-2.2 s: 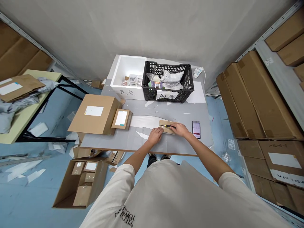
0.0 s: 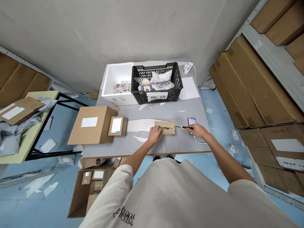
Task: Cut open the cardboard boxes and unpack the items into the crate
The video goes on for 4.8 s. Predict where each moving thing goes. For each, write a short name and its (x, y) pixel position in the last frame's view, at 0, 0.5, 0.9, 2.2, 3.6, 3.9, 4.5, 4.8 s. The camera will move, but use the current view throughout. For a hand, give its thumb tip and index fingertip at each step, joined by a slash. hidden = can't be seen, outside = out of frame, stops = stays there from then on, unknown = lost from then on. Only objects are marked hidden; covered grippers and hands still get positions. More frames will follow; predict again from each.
yellow and black utility knife: (185, 128) (183, 128) (182, 128) (179, 126) (180, 131) (179, 131) (183, 126) (172, 122)
left hand: (161, 133)/(163, 129) (166, 133)/(167, 128) (166, 134)/(167, 129) (166, 134)/(168, 129) (165, 127)/(167, 123) (165, 127)/(167, 122) (165, 129)/(168, 123) (163, 134)/(163, 128)
right hand: (188, 129)/(187, 129) (186, 129)/(184, 130) (184, 129)/(184, 130) (182, 127)/(182, 129) (183, 134)/(181, 130) (182, 134)/(180, 129) (185, 130)/(185, 125) (173, 125)/(172, 122)

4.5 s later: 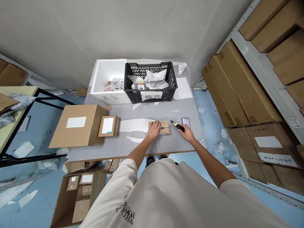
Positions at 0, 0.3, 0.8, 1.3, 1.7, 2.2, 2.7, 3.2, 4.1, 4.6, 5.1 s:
yellow and black utility knife: (178, 126) (167, 122) (166, 125) (170, 124) (169, 129) (173, 127) (171, 126) (173, 130) (175, 128) (172, 131) (170, 130)
left hand: (160, 128)/(163, 122) (158, 134)/(158, 128) (156, 129)/(156, 125) (158, 134)/(159, 124) (158, 132)/(160, 128) (158, 132)/(160, 127) (158, 132)/(160, 127) (158, 132)/(161, 127) (160, 127)/(161, 122) stops
right hand: (180, 130)/(180, 125) (168, 125)/(168, 122) (165, 129)/(166, 126) (169, 127)/(169, 125) (168, 128)/(168, 128) (175, 128)/(174, 128) (172, 127)/(171, 128) (175, 131)/(174, 132) (176, 128)/(175, 129) (174, 134)/(172, 130) (172, 133)/(171, 128)

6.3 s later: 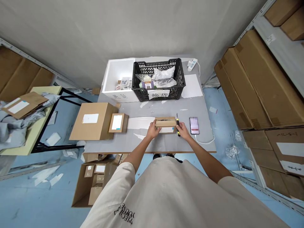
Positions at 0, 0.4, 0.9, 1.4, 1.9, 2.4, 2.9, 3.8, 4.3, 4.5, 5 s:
yellow and black utility knife: (178, 125) (183, 126) (183, 125) (181, 126) (174, 125) (167, 125) (179, 126) (192, 128) (192, 133) (194, 135) (190, 130)
left hand: (160, 128)/(156, 119) (162, 127)/(157, 121) (161, 127)/(158, 122) (162, 128)/(158, 122) (162, 128)/(161, 122) (162, 129)/(161, 122) (162, 129)/(163, 123) (173, 131)/(175, 127) (173, 131)/(175, 127) (175, 130)/(175, 126) (173, 125)/(175, 120)
right hand: (177, 125)/(178, 124) (181, 126)/(182, 125) (181, 124)/(183, 122) (181, 125)/(181, 123) (177, 126)/(175, 126) (169, 126)/(170, 127) (179, 127)/(179, 127) (192, 130)/(192, 131) (190, 133)/(189, 135) (192, 135)/(192, 137) (192, 133)/(189, 129)

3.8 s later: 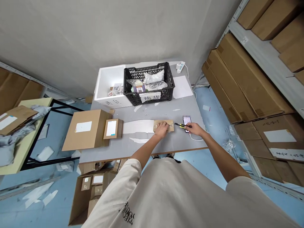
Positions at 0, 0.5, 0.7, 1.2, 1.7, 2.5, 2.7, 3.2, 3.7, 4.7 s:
small oblong cardboard box: (164, 125) (164, 126) (164, 125) (164, 125) (164, 126) (161, 127) (161, 127) (160, 129) (159, 127) (158, 125)
yellow and black utility knife: (183, 126) (189, 129) (192, 131) (185, 127) (185, 124) (181, 127) (179, 125) hidden hidden (161, 131)
left hand: (167, 131)/(169, 127) (167, 131)/(168, 127) (169, 130)/(168, 126) (167, 125)/(168, 120) (166, 126)/(168, 120) (168, 133)/(168, 126) (169, 135)/(168, 127) (163, 142)/(167, 140) (153, 135)/(157, 129) (152, 132)/(152, 127)
right hand: (185, 128)/(185, 129) (183, 131)/(183, 133) (185, 132)/(185, 135) (185, 131)/(182, 127) (187, 128)/(185, 124) (179, 130)/(180, 128) (179, 129)/(180, 127) (168, 122)/(164, 118) (167, 128)/(166, 121) (166, 119)/(164, 119)

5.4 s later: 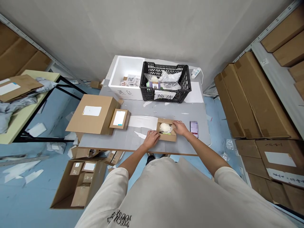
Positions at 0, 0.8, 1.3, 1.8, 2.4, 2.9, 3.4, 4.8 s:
clear plastic bag with cream-white item: (165, 128) (165, 128) (165, 128) (165, 128) (165, 128) (168, 125) (172, 124) (165, 125)
left hand: (159, 137)/(160, 136) (158, 136)/(163, 129) (159, 136)/(163, 128) (160, 136)/(163, 123) (160, 136)/(162, 124) (160, 135)/(162, 125) (162, 136)/(161, 130) (158, 135)/(158, 122)

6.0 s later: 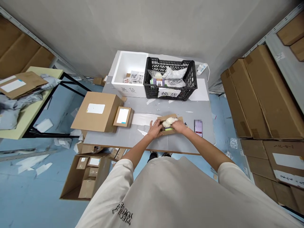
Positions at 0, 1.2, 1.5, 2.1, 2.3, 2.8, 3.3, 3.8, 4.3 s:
small oblong cardboard box: (168, 125) (167, 120) (167, 122) (158, 118) (155, 115) (153, 115) (152, 119) (151, 118) (145, 111)
clear plastic bag with cream-white item: (170, 122) (169, 118) (171, 121) (181, 115) (185, 121) (171, 125) stops
green and dark purple packet: (168, 129) (168, 129) (168, 129) (168, 129) (168, 129) (168, 129) (142, 118) (137, 120) (144, 105)
left hand: (163, 134)/(162, 129) (158, 127)/(158, 127) (159, 129)/(159, 127) (151, 125)/(152, 124) (148, 123)/(149, 122) (146, 124)/(147, 123) (146, 127)/(146, 127) (146, 127)/(145, 127) (137, 118)/(139, 117)
right hand: (173, 129)/(172, 130) (173, 119)/(171, 117) (174, 121)/(173, 119) (188, 114)/(187, 113) (190, 119)/(190, 119) (181, 120)/(183, 115) (155, 119)/(154, 118) (154, 120)/(153, 118) (166, 109)/(168, 109)

